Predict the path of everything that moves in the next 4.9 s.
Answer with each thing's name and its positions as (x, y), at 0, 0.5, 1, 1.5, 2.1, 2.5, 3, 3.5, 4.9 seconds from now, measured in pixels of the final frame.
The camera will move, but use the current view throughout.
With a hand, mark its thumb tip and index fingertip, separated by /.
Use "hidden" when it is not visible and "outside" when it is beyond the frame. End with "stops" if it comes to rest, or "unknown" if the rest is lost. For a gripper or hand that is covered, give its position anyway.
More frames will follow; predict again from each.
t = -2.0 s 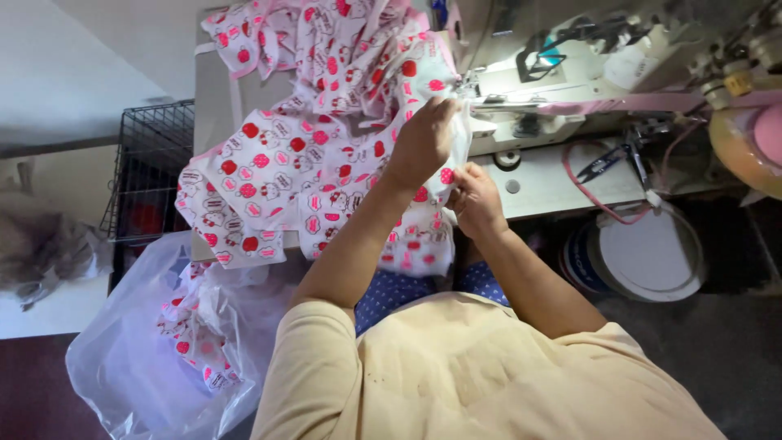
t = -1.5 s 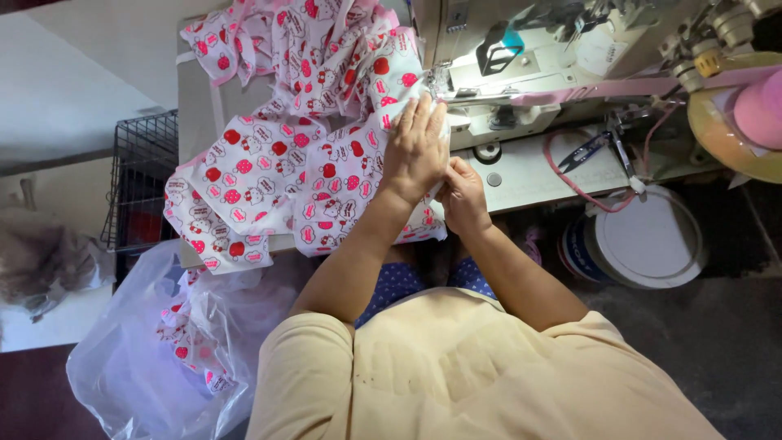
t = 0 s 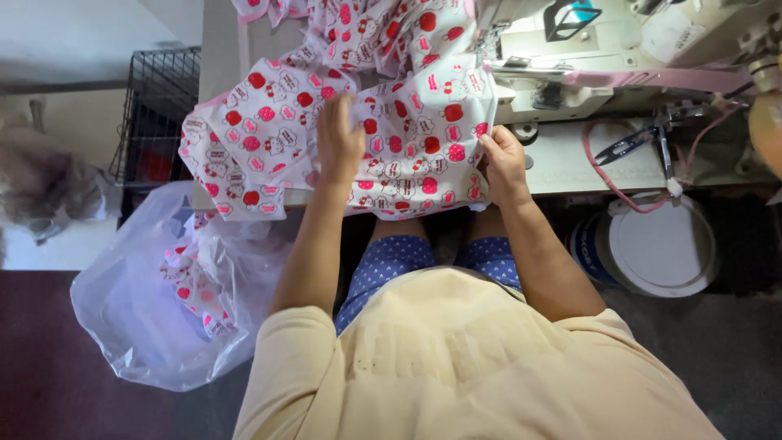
white fabric panel with red and pink print: (434, 147) (441, 135) (425, 133) (461, 148) (479, 179) (489, 183) (407, 151) (379, 133) (442, 103)
white fabric panel with red and pink print: (376, 128) (358, 110) (266, 144) (338, 150) stops
left hand: (357, 122)/(357, 103) (364, 107)/(375, 104) (164, 102)/(169, 111) (427, 171)/(429, 169) (343, 122)/(337, 99) (451, 172)/(483, 168) (333, 81)/(348, 56) (475, 115)/(490, 96) (412, 99)/(417, 106)
right hand: (481, 136)/(479, 140) (490, 138)/(486, 141) (477, 137)/(477, 141) (504, 128)/(498, 116) (493, 205)/(487, 174) (514, 192)/(504, 162) (486, 189)/(492, 174) (470, 138)/(462, 130) (486, 125)/(488, 129)

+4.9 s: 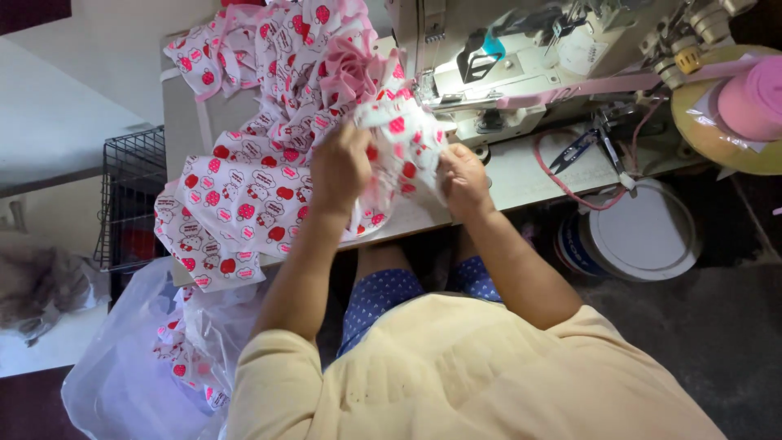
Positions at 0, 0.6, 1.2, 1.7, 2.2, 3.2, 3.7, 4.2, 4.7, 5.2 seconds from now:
white fabric panel with red and pink print: (393, 141) (370, 113) (360, 64) (379, 83) (379, 83) (379, 83) (379, 83) (379, 83) (379, 83) hidden
white fabric panel with red and pink print: (269, 183) (269, 183) (269, 183) (281, 209) (271, 211) (296, 221) (319, 227) (356, 192) (344, 188) (358, 179)
left hand: (362, 144)/(369, 149) (413, 143)/(416, 120) (411, 84)/(377, 60) (201, 214)/(212, 213) (283, 241)/(287, 241) (295, 230)/(284, 221) (291, 127)/(294, 127) (406, 154)/(414, 131) (432, 155)/(425, 126) (421, 138)/(424, 128)
right hand: (439, 153)/(441, 156) (418, 158)/(417, 159) (419, 155)/(416, 171) (376, 226)/(380, 221) (356, 247)/(347, 231) (373, 237)/(381, 228) (374, 186)/(403, 199) (426, 186)/(424, 186) (424, 192)/(419, 190) (419, 162)/(424, 161)

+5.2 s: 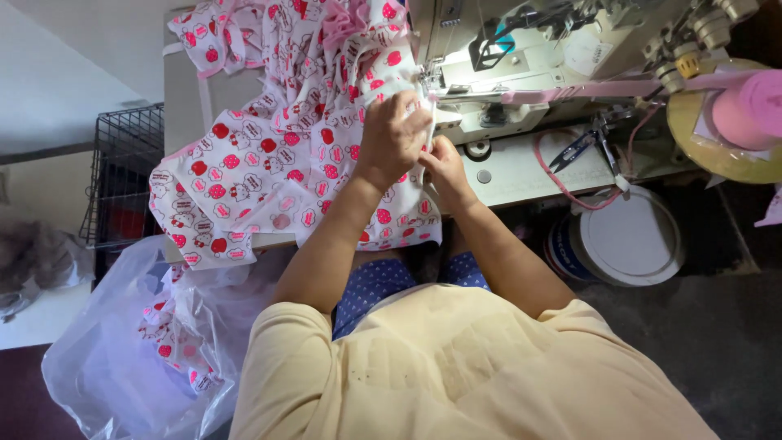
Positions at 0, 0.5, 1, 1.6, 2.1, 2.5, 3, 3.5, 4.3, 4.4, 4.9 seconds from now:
white fabric panel with red and pink print: (360, 165) (384, 169) (398, 136) (402, 114) (374, 91) (367, 48) (370, 72) (368, 68) (361, 41) (364, 35) (359, 33)
white fabric panel with red and pink print: (238, 171) (238, 171) (238, 171) (238, 171) (238, 171) (238, 171) (238, 171) (294, 185) (315, 198) (320, 198) (324, 196)
heap of pink-trimmed printed garments: (305, 55) (305, 55) (305, 55) (305, 55) (305, 55) (305, 55) (284, 60) (286, 83) (262, 49) (265, 45) (270, 40)
left hand: (424, 129)/(428, 119) (425, 136)/(436, 121) (407, 186)/(419, 160) (391, 93)/(405, 81) (421, 121)/(417, 90) (408, 73)/(397, 42) (329, 65)/(315, 36) (303, 204)/(297, 202) (285, 121)/(282, 118) (283, 123)/(286, 120) (279, 125)/(279, 121)
right hand: (420, 154)/(425, 153) (419, 175)/(419, 179) (435, 141)/(439, 152) (418, 138)/(420, 138) (431, 139)/(430, 147) (440, 156)/(438, 169) (419, 191)/(421, 192) (382, 194)/(378, 192) (294, 72)/(285, 54) (290, 63)/(292, 48) (320, 112)/(316, 112)

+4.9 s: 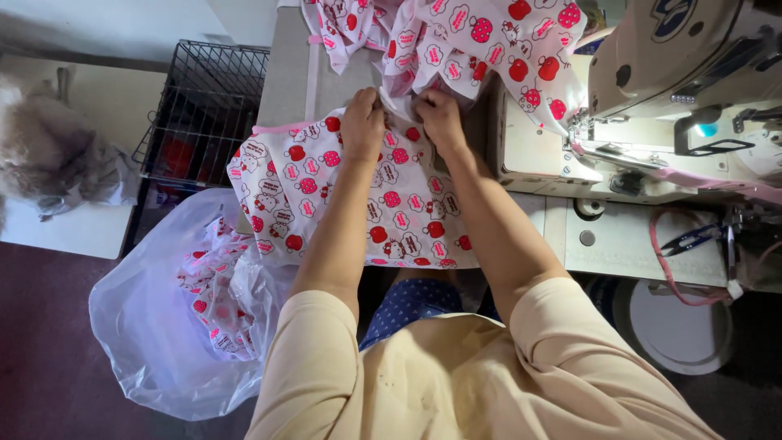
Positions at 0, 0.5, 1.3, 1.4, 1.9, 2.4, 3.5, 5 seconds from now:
white fabric panel with red and pink print: (397, 196) (399, 191) (455, 234) (451, 207) (457, 203) (478, 197) (528, 171) (511, 80)
left hand: (377, 112)/(378, 108) (378, 111)/(377, 114) (537, 160)/(550, 156) (543, 177)/(567, 164) (569, 186)/(578, 153) (563, 188)/(582, 176) (510, 143)/(504, 146) (491, 133)/(502, 119)
right hand: (416, 106)/(412, 105) (401, 105)/(402, 104) (511, 222)/(507, 212) (517, 209)/(517, 207) (529, 222)/(532, 222) (549, 183)/(544, 186) (564, 191)/(561, 192) (548, 205)/(538, 210)

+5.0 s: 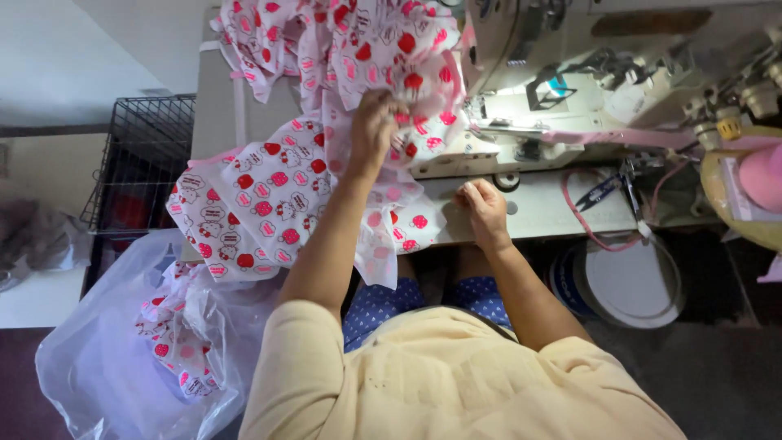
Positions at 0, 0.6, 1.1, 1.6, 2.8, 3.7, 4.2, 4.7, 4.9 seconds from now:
white fabric panel with red and pink print: (287, 196) (287, 196) (287, 196) (304, 206) (404, 258) (408, 188) (428, 204) (434, 198) (434, 193)
heap of pink-trimmed printed garments: (305, 37) (305, 37) (317, 74) (318, 57) stops
left hand: (398, 126)/(406, 112) (393, 157)/(408, 143) (298, 82)/(301, 77) (405, 170)/(392, 165) (304, 219)/(294, 199) (470, 162)/(467, 133) (467, 162)/(482, 151) (462, 161)/(477, 149) (466, 156)/(479, 137)
right hand: (467, 182)/(460, 189) (466, 183)/(460, 189) (455, 192)/(453, 197) (389, 234)/(374, 227) (502, 230)/(502, 231) (463, 174)/(464, 176) (461, 159)/(457, 164) (439, 212)/(439, 210) (459, 197)/(464, 209)

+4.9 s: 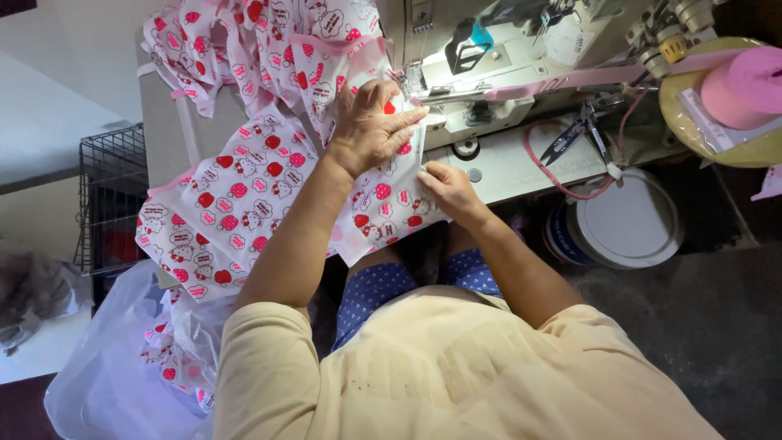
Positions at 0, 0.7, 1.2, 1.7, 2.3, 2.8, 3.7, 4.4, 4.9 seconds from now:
white fabric panel with red and pink print: (381, 177) (391, 144) (357, 109) (351, 79) (335, 81) stops
white fabric panel with red and pink print: (250, 189) (250, 189) (250, 189) (250, 189) (218, 218) (230, 203) (261, 208) (311, 196) (320, 186)
left hand: (413, 133)/(423, 110) (354, 174)/(377, 172) (405, 142)/(411, 121) (402, 97)/(375, 62) (231, 169)/(232, 157) (249, 135)/(254, 141) (390, 143)/(399, 130) (414, 122)/(413, 98) (404, 131)/(417, 122)
right hand: (419, 175)/(427, 186) (442, 152)/(445, 158) (406, 153)/(407, 157) (419, 136)/(417, 157) (308, 184)/(306, 183) (272, 136)/(282, 141) (411, 158)/(395, 162) (423, 141)/(420, 148) (416, 138)/(409, 143)

